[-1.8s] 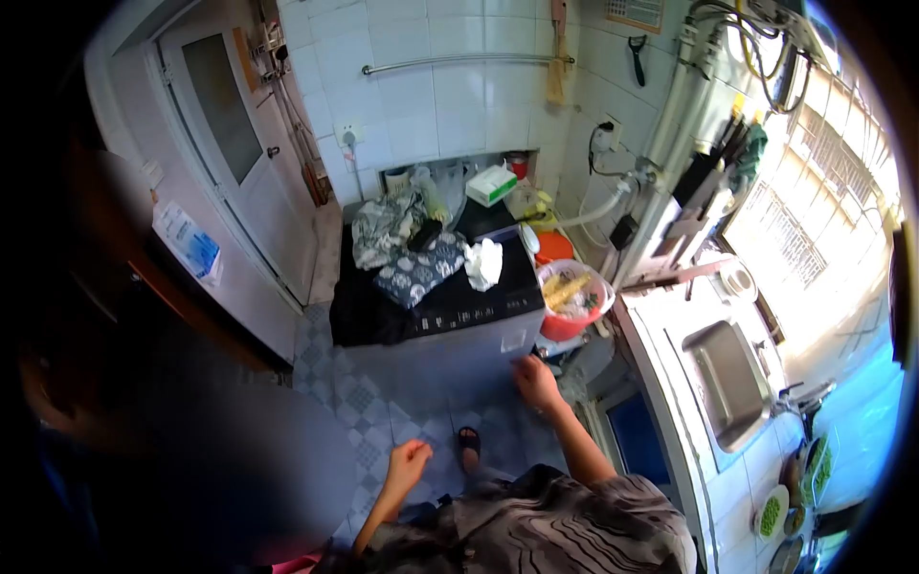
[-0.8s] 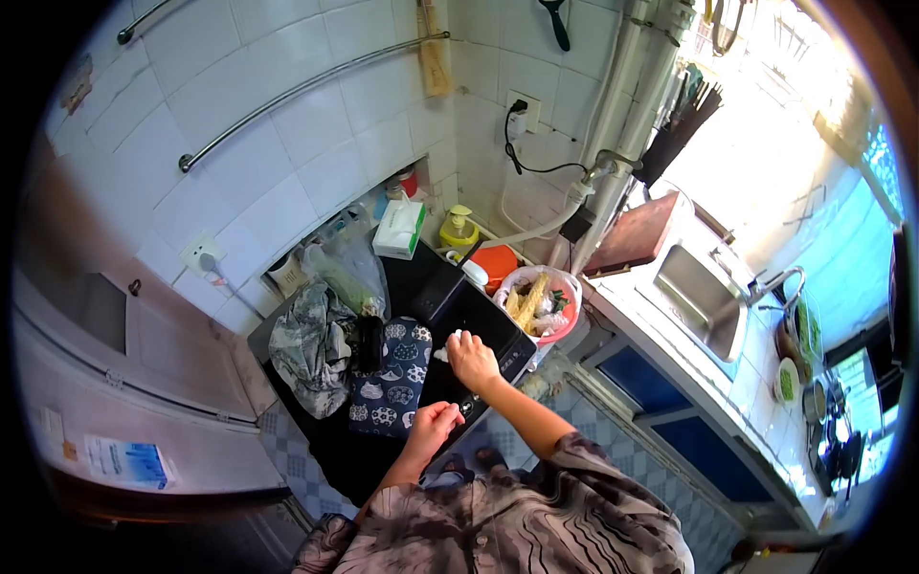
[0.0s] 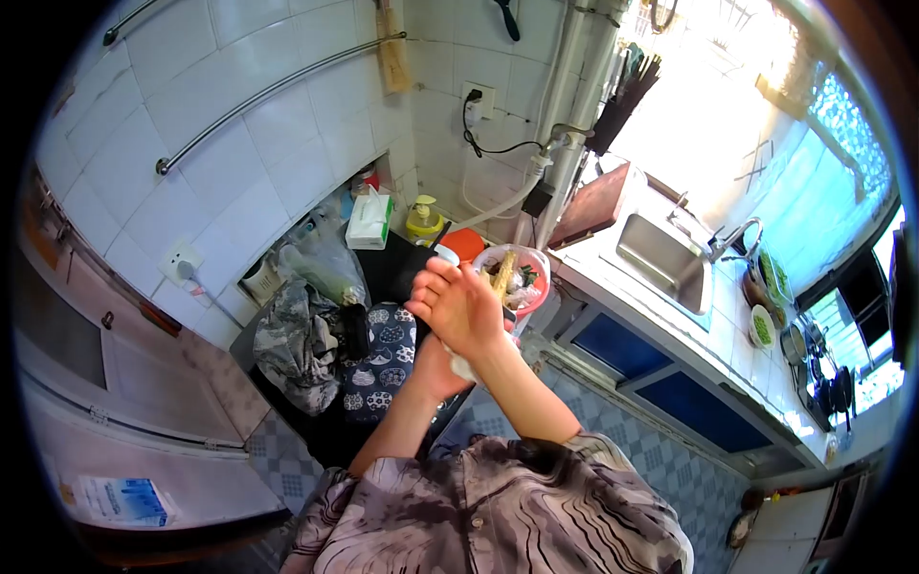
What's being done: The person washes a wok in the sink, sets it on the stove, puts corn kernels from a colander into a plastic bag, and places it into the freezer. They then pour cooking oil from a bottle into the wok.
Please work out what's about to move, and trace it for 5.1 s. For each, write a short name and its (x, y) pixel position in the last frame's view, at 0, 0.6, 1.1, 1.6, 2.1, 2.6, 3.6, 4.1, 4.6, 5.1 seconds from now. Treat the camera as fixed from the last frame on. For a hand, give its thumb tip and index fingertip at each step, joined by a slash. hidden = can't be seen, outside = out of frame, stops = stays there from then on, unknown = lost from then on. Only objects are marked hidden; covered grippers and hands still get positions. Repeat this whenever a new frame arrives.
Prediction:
crumpled white tissue: (462, 366) (477, 321) (551, 366) (521, 321) (466, 303) (434, 293) (426, 299) (476, 274) (495, 279) (461, 297)
left hand: (453, 313)/(486, 311) (470, 318)/(485, 307) (544, 376)/(548, 355) (517, 340)/(510, 331) (466, 323)/(465, 316) (438, 311)/(442, 292) (413, 290)/(440, 285) (482, 289)/(482, 263) (478, 293)/(514, 301) (474, 301)/(494, 290)
right hand: (459, 274)/(438, 264) (505, 232)/(496, 233) (448, 275)/(451, 264) (437, 324)/(439, 317) (438, 370)/(431, 356) (448, 355)/(433, 336) (455, 282)/(449, 308) (461, 298)/(482, 260) (503, 297)/(442, 319) (500, 265)/(490, 251)

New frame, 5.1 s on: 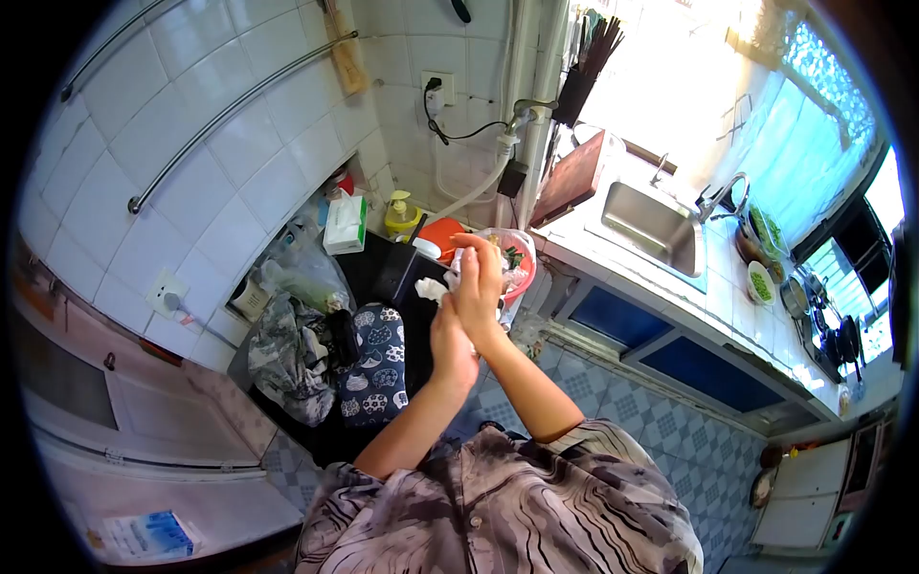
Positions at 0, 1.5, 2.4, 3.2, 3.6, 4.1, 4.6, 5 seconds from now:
crumpled white tissue: (434, 291) (482, 321) (436, 315) (447, 261) (419, 346) (423, 332) (445, 291) (426, 278)
left hand: (449, 293)/(470, 279) (415, 297)/(446, 294) (378, 348)/(389, 343) (378, 350)/(388, 344) (393, 342)/(399, 337) stops
right hand: (470, 254)/(458, 240) (497, 293)/(476, 297) (432, 295)/(435, 289) (442, 259)/(451, 252) (425, 347)/(428, 336) (428, 325)/(429, 316) (444, 293)/(451, 285) (426, 282)/(433, 275)

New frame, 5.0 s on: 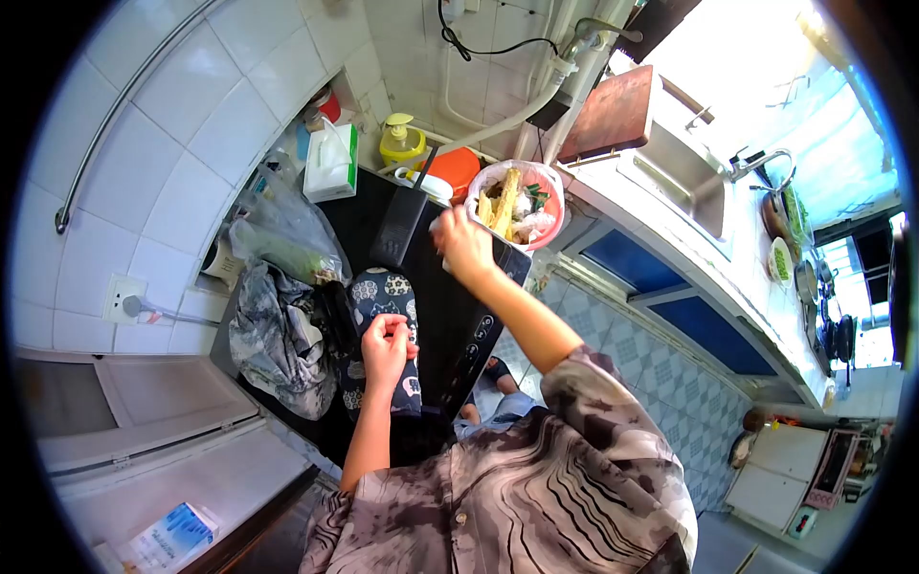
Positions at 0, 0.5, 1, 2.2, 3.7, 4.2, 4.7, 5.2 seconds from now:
crumpled white tissue: (439, 234) (436, 340) (537, 199) (442, 259) hidden hidden hidden hidden
left hand: (403, 324)/(405, 320) (402, 323)/(402, 320) (400, 323)/(403, 321) (410, 321)/(413, 316) (809, 398)/(808, 399) (812, 414)/(811, 414) (822, 417)/(820, 415) (836, 404)/(835, 402)
right hand: (439, 240)/(449, 231) (444, 347)/(449, 339) (535, 211)/(543, 204) (577, 327)/(581, 324) (729, 488)/(726, 491) (737, 477)/(732, 481) (808, 442)/(807, 442) (808, 442)/(806, 443)

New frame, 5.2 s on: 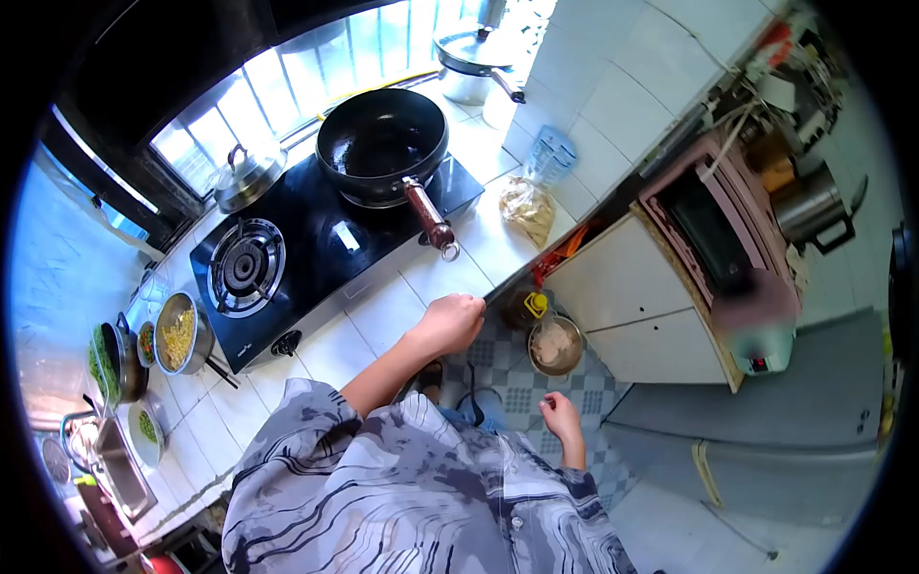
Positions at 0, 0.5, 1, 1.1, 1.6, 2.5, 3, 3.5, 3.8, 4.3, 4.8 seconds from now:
left hand: (478, 320)/(473, 315) (417, 203)/(440, 208) (437, 203)/(439, 209) (422, 206)/(439, 213) (404, 322)/(433, 315) (424, 416)/(443, 402) (436, 419)/(449, 406) (438, 425)/(450, 411) (439, 427)/(450, 413) (440, 425)/(444, 414) (430, 444)/(430, 432)
right hand: (539, 402)/(545, 396) (521, 266)/(521, 261) (439, 245)/(448, 240) (438, 243)/(445, 240) (442, 243)/(440, 237) (437, 235)/(437, 233) (436, 235)/(439, 232) (439, 234)/(439, 228) (441, 236)/(440, 228) (452, 352)/(458, 348) (434, 392)/(438, 387)

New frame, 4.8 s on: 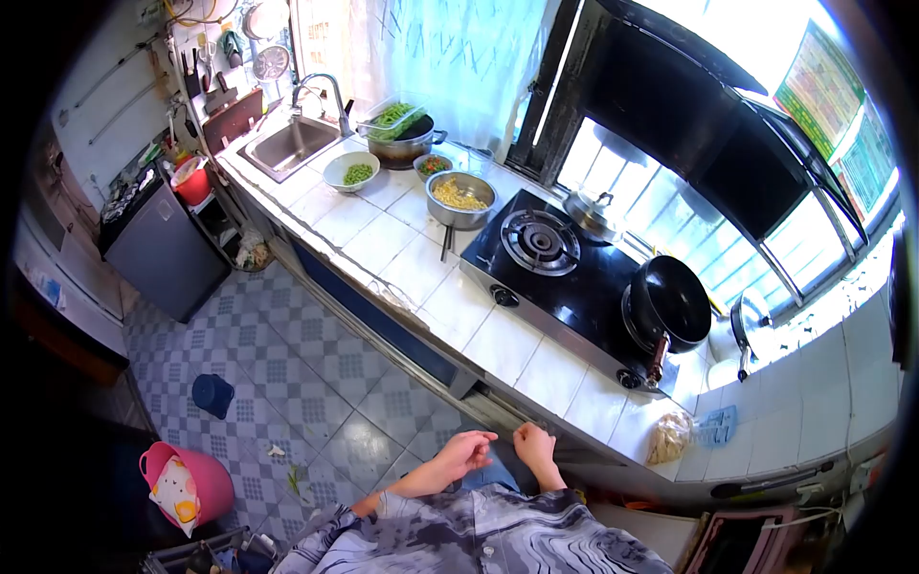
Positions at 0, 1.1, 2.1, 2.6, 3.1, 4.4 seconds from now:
left hand: (484, 441)/(494, 437) (325, 283)/(331, 281) (530, 386)/(534, 395) unknown
right hand: (518, 433)/(520, 435) (443, 206)/(438, 215) unknown

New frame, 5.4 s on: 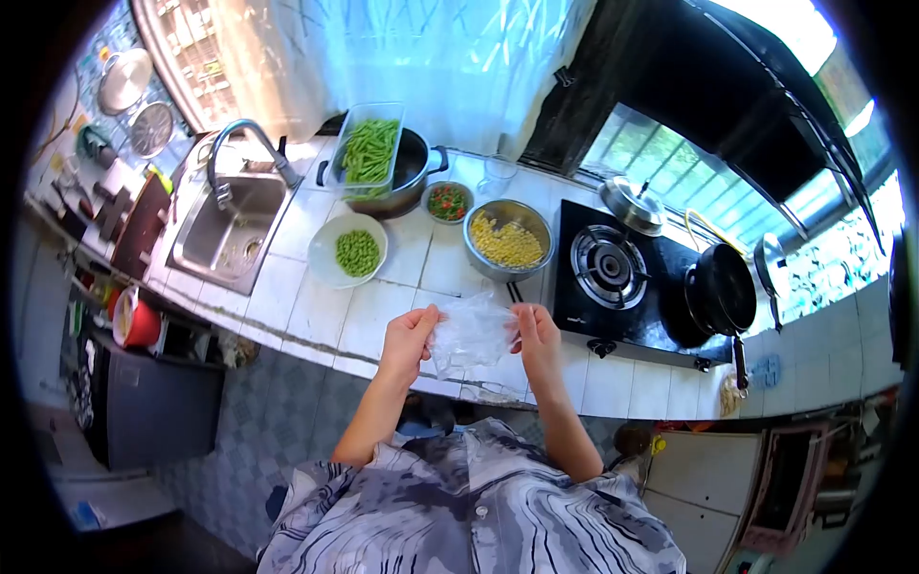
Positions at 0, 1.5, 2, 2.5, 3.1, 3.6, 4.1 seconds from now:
clear plastic bag: (471, 334) (462, 317) (447, 323) (489, 305) (505, 315) (464, 320) (519, 318)
metal colander of corn kernels: (507, 238) (507, 238) (507, 238) (507, 238) (505, 237) (483, 250) (483, 250)
left hand: (435, 307)/(444, 320) (434, 298)/(435, 291) (447, 298)/(446, 300) (438, 261)/(441, 272) (472, 278)/(474, 283) (426, 301)/(422, 298) (485, 302)/(479, 314)
right hand: (512, 312)/(505, 325) (479, 306)/(475, 305) (483, 332)/(488, 315) (550, 264)/(549, 267) (524, 272)/(523, 265) (472, 293)/(482, 292) (537, 270)/(539, 262)

